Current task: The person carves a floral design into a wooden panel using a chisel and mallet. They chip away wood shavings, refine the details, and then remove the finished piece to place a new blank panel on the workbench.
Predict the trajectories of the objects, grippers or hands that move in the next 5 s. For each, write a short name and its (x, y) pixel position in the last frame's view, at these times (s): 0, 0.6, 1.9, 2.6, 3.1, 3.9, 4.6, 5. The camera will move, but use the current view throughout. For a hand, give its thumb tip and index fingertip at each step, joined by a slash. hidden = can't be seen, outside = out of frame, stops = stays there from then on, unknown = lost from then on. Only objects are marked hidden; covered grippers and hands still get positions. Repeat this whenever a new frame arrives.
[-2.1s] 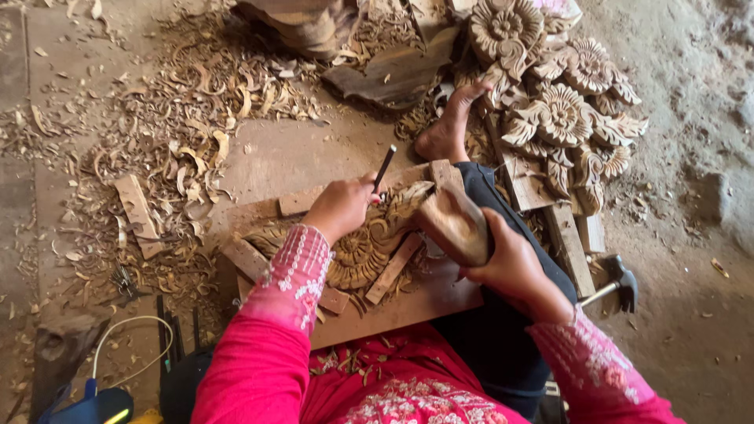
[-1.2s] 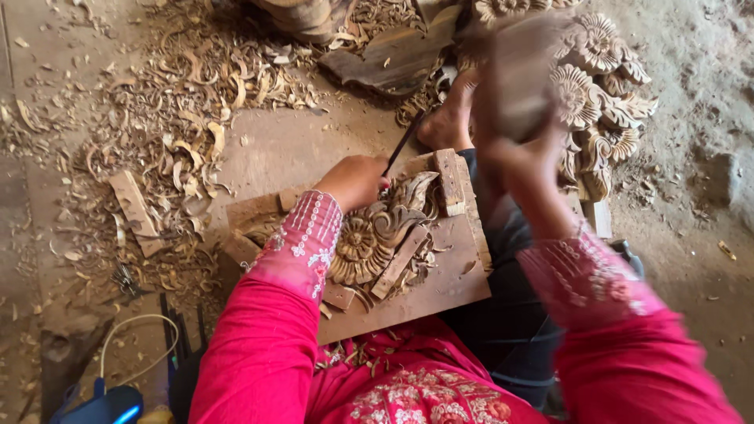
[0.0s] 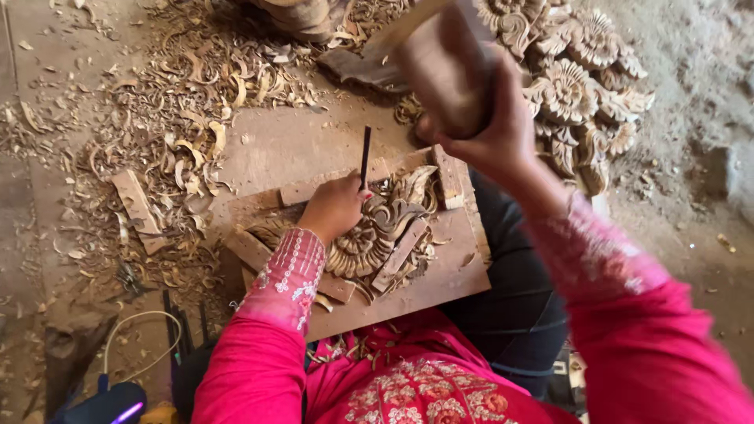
wooden block mallet: (445, 68) (462, 217) (487, 141) (472, 110) (499, 90) (445, 221) (481, 231) (476, 247)
dark narrow chisel: (364, 165) (369, 175) (411, 177) (384, 169) (374, 178) (266, 281) (195, 350) hidden
left hand: (369, 196)/(361, 188) (376, 193)/(376, 198) (389, 193)/(398, 182) (381, 194)/(384, 181) (379, 196)/(372, 195) outside (208, 368)/(199, 363) (222, 365)/(216, 366)
right hand: (447, 141)/(490, 57) (465, 268)/(491, 197) (502, 185)/(550, 122) (485, 143)/(515, 88) (465, 139)/(511, 70) (450, 265)/(473, 201) (468, 272)/(491, 206) (467, 286)/(475, 216)

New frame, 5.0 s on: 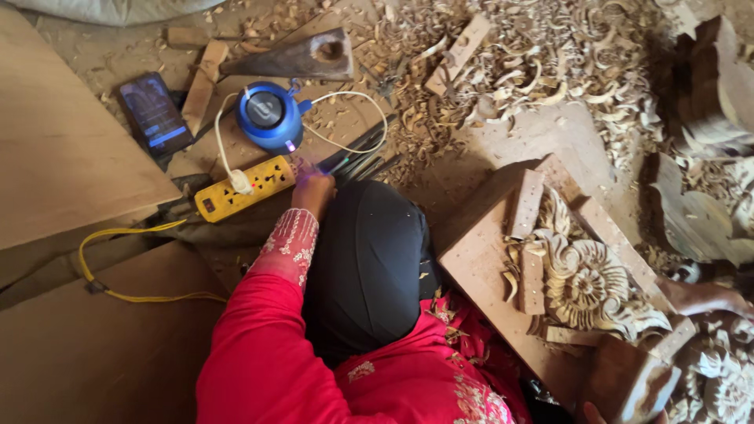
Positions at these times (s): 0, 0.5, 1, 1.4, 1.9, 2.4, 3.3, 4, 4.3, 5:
wooden block mallet: (628, 382) (637, 381) (634, 370) (651, 372) (641, 366) (636, 358) (640, 359) outside outside outside
long steel chisel with flared tip: hidden hidden hidden (353, 163) (508, 165) (604, 211) (613, 222) (639, 238) (620, 254) (638, 201)
left hand: (333, 191)/(328, 186) (327, 178)/(323, 182) (318, 181)/(318, 185) (341, 206)/(342, 201) (532, 201)/(530, 201) (619, 236)/(616, 228) (629, 246)/(624, 237) (639, 257)/(637, 251) (622, 272)/(616, 270) (639, 226)/(633, 219)
right hand: (579, 388)/(657, 367) (596, 397)/(676, 401) (594, 390)/(671, 391) (606, 390)/(685, 395) (604, 392)/(681, 386) (600, 380)/(678, 374) (603, 385)/(680, 375) outside outside (726, 380)/outside

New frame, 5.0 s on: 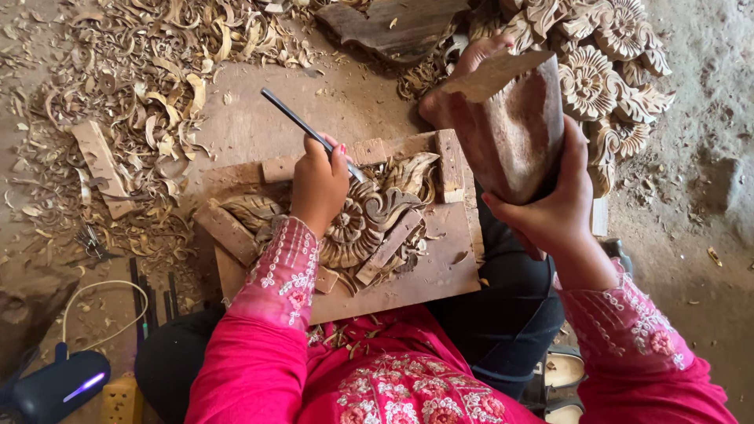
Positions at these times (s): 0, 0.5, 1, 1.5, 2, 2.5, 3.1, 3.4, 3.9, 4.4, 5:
wooden block mallet: (509, 130) (482, 74) (445, 36) (397, 45) (535, 133) (494, 111) (511, 180) (565, 86) (497, 108) (463, 188) (466, 176)
long steel chisel with flared tip: (313, 134) (336, 110) (352, 113) (362, 121) (365, 139) (403, 149) (327, 131) (363, 110) (328, 132) (298, 132) (297, 122)
left hand: (339, 147)/(331, 145) (354, 135)/(346, 130) (366, 140)/(356, 128) (371, 149)/(365, 141) (374, 157)/(363, 151) (393, 156)/(391, 144) (353, 146)/(345, 148) (372, 140)/(363, 136) (366, 148)/(364, 146) (332, 149)/(323, 141) (327, 142)/(321, 141)
right hand: (489, 196)/(561, 115) (466, 149)/(550, 51) outside (433, 103)/outside (512, 195)/(578, 116) (495, 179)/(536, 48) (501, 228)/(550, 146) (533, 151)/(616, 60) (480, 166)/(530, 87) (469, 246)/(496, 166) (475, 224)/(502, 146)

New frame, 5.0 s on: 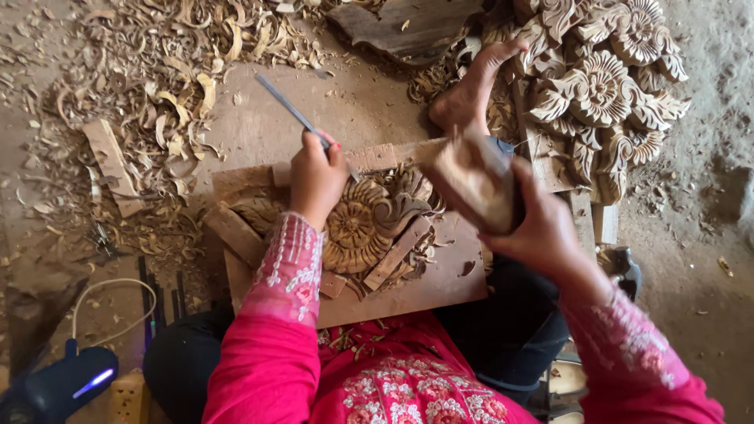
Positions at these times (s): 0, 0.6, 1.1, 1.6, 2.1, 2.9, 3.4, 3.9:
wooden block mallet: (474, 183) (426, 117) (378, 51) (514, 136) (516, 88) (467, 190) (247, 61) (308, 23)
long steel chisel with flared tip: (306, 125) (333, 122) (356, 128) (354, 137) (343, 128) (279, 148) (301, 141) (313, 133)
left hand: (335, 146)/(329, 144) (354, 149)/(347, 146) (362, 154)/(357, 152) (368, 159)/(359, 158) (352, 133)/(344, 127) (315, 153)/(309, 155) (328, 153)/(317, 151) (340, 154)/(329, 152)

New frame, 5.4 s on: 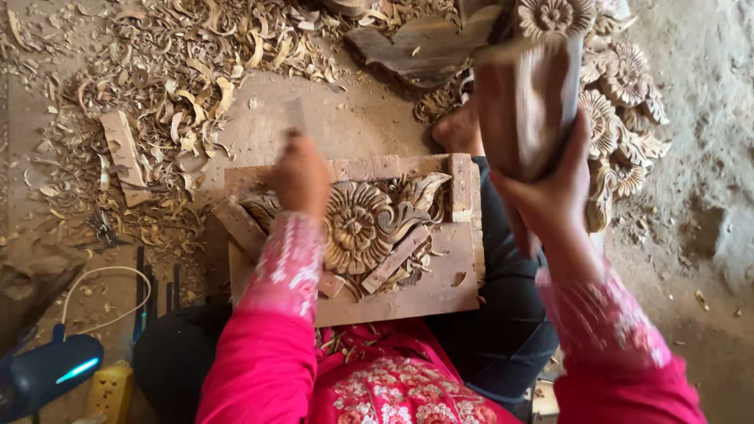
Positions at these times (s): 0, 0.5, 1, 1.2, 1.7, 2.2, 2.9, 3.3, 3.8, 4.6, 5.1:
wooden block mallet: (528, 112) (485, 192) (489, 187) (547, 126) (572, 33) (491, 124) (473, 164) (470, 69) (367, 68) (500, 143) (428, 42)
long steel chisel with flared tip: (296, 127) (424, 161) (405, 145) (404, 132) (400, 118) (299, 152) (292, 148) (307, 141) (303, 157) (375, 148) (358, 122)
left hand: (310, 139)/(307, 141) (419, 161)/(419, 154) (411, 133)/(410, 143) (405, 125)/(405, 142) (390, 119)/(396, 139) (315, 155)/(323, 159) (314, 158)/(307, 156) (324, 158)/(317, 153) (293, 143)/(294, 144) (381, 125)/(389, 139) (351, 106)/(369, 116)
right hand: (494, 174)/(572, 104) (483, 242)/(520, 170) (491, 232)/(529, 164) (517, 182)/(587, 112) (497, 112)/(516, 71) (475, 179)/(533, 104) (465, 214)/(508, 147) (442, 150)/(522, 56) (376, 143)/(410, 37) (490, 195)/(537, 130) (457, 100)/(467, 0)

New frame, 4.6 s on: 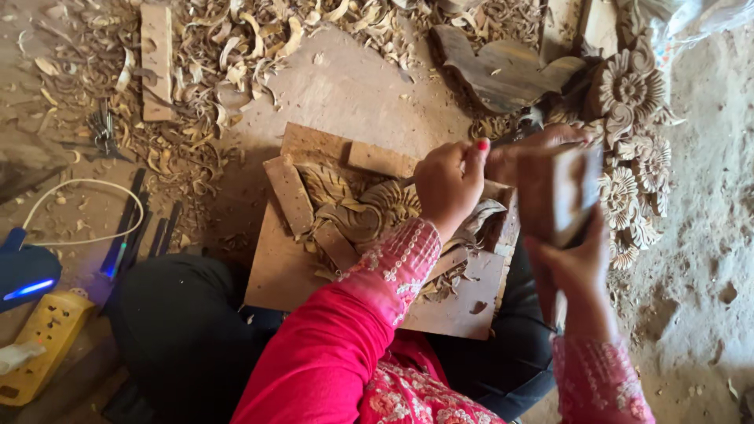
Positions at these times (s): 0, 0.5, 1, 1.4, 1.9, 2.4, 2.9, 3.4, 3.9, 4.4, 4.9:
wooden block mallet: (557, 198) (545, 82) (612, 164) (632, 103) (638, 70) (559, 160) (552, 178) (617, 98) (412, 71) (519, 224) (565, 167)
long steel chisel with flared tip: (459, 160) (446, 127) (478, 142) (478, 130) (459, 122) (367, 139) (356, 140) (358, 135) (371, 143) (451, 163) (437, 131)
left hand: (481, 142)/(473, 157) (451, 110)/(457, 126) (480, 137)/(466, 153) (471, 131)/(461, 146) (455, 124)/(447, 142) (385, 157)/(390, 157) (380, 159)/(370, 150) (380, 156)/(372, 150) (382, 154)/(379, 150) (446, 161)/(446, 161) (450, 106)/(450, 125)
right hand: (531, 241)/(594, 199) (541, 144)/(609, 63) (567, 205)/(652, 165) (572, 165)/(668, 126) (557, 137)/(652, 81) (522, 206)/(597, 160) (516, 222)/(593, 175) (540, 183)/(652, 112) (465, 123)/(484, 47) (507, 266)/(560, 216) (520, 213)/(593, 168)

